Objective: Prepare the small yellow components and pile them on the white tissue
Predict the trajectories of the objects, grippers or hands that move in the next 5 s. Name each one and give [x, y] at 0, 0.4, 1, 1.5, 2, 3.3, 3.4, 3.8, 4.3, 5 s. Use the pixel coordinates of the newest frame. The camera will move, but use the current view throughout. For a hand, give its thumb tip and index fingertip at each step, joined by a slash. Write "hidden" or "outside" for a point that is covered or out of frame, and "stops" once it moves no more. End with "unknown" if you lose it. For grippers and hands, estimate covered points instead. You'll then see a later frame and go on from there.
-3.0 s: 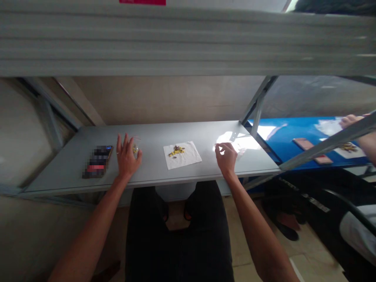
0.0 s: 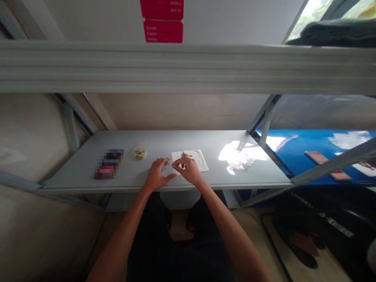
right hand: [174, 165]/[172, 166] [173, 166]/[170, 166] [191, 160]/[190, 158] [187, 161]/[185, 159] [182, 162]/[179, 159] [185, 160]/[181, 159] [192, 159]/[188, 158] [191, 160]/[189, 161] [172, 166]/[171, 166] [187, 160]/[188, 159]

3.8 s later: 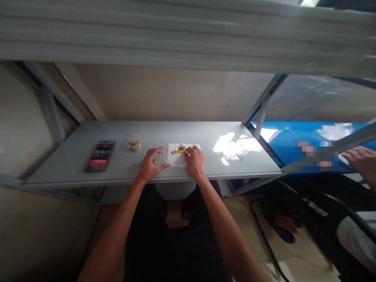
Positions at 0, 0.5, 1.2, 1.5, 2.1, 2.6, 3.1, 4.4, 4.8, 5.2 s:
small clear zip bag: [161, 158] [159, 160] [161, 159] [161, 158] [161, 160] [163, 158] [163, 159] [175, 164] [172, 168] [173, 170]
left hand: [170, 164]/[165, 148] [171, 164]/[166, 149] [170, 164]/[166, 149] [170, 164]/[166, 149] [171, 165]/[167, 150] [170, 164]/[167, 148] [170, 164]/[167, 148] [173, 154]/[172, 156] [173, 156]/[172, 158] [174, 157]/[173, 159]
right hand: [187, 152]/[185, 153] [168, 157]/[166, 158] [183, 152]/[183, 151] [185, 153]/[183, 152] [168, 158]/[167, 159] [184, 154]/[183, 152] [185, 154]/[182, 154] [176, 155]/[175, 153] [175, 158]/[174, 156] [174, 159]/[176, 160]

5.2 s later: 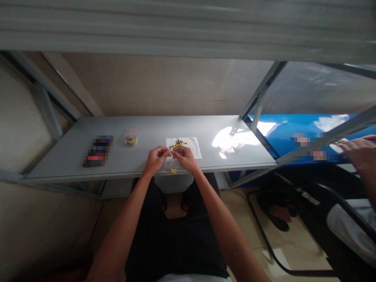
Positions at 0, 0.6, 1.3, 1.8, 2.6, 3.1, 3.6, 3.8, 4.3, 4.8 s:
small clear zip bag: [170, 164] [174, 162] [173, 163] [173, 162] [171, 162] [170, 160] [171, 162] [170, 163] [157, 150] [130, 137]
left hand: [170, 151]/[170, 153] [171, 151]/[170, 154] [170, 150]/[169, 154] [171, 150]/[169, 154] [171, 152]/[170, 154] [170, 152]/[170, 154] [171, 152]/[171, 155] [171, 152]/[171, 157] [157, 140]/[158, 143] [129, 127]/[127, 127]
right hand: [171, 152]/[172, 154] [172, 151]/[173, 153] [172, 151]/[171, 155] [174, 150]/[175, 154] [173, 150]/[174, 156] [175, 149]/[176, 156] [173, 151]/[175, 158] [172, 151]/[175, 158] [180, 145]/[180, 158] [199, 143]/[197, 155]

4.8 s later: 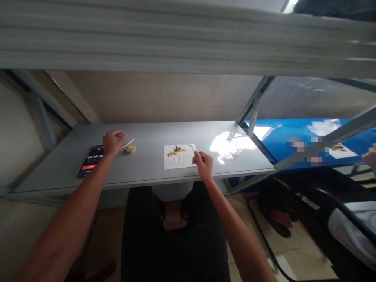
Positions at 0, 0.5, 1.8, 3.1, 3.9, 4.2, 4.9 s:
small clear zip bag: hidden hidden [228, 147] [169, 163] [168, 162] [167, 161] [162, 160]
left hand: [126, 135]/[124, 135] [129, 147]/[130, 146] [151, 158]/[153, 157] [177, 168]/[172, 153] [175, 166]/[171, 151] [173, 165]/[169, 151] [172, 166]/[167, 152]
right hand: [197, 150]/[195, 162] [221, 152]/[220, 153] [229, 139]/[223, 141] [173, 160]/[172, 157] [173, 161]/[170, 163] [173, 160]/[170, 161] [174, 152]/[173, 153]

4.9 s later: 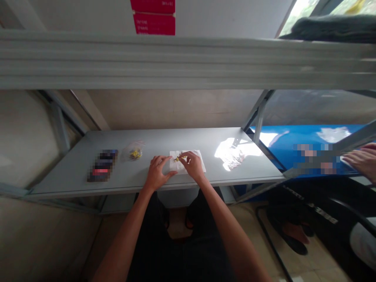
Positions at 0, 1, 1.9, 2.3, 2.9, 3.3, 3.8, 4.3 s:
small clear zip bag: [168, 165] [167, 165] [158, 162] [168, 167] stops
left hand: [178, 171]/[173, 157] [175, 169]/[169, 157] [167, 162]/[160, 152] [178, 171]/[173, 156] [177, 171]/[172, 157] [174, 167]/[168, 155] stops
right hand: [180, 158]/[179, 158] [175, 158]/[173, 159] [191, 156]/[188, 156] [183, 160]/[181, 160] [173, 164]/[172, 165] [179, 161]/[176, 160] [178, 160]/[177, 160] [177, 161]/[174, 162]

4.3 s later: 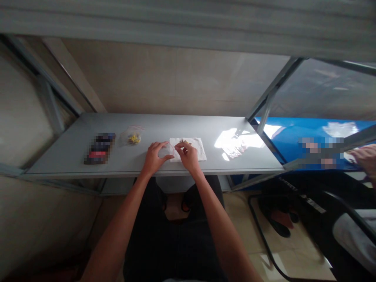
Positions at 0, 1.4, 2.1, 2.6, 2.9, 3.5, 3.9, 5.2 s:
small clear zip bag: [166, 151] [165, 151] [164, 152] [164, 151] [164, 151] [165, 152] [164, 153] [172, 161]
left hand: [174, 155]/[169, 143] [173, 156]/[169, 144] [174, 157]/[169, 145] [174, 156]/[169, 145] [174, 156]/[169, 145] [174, 156]/[170, 145] [172, 154]/[168, 145] [173, 149]/[172, 152]

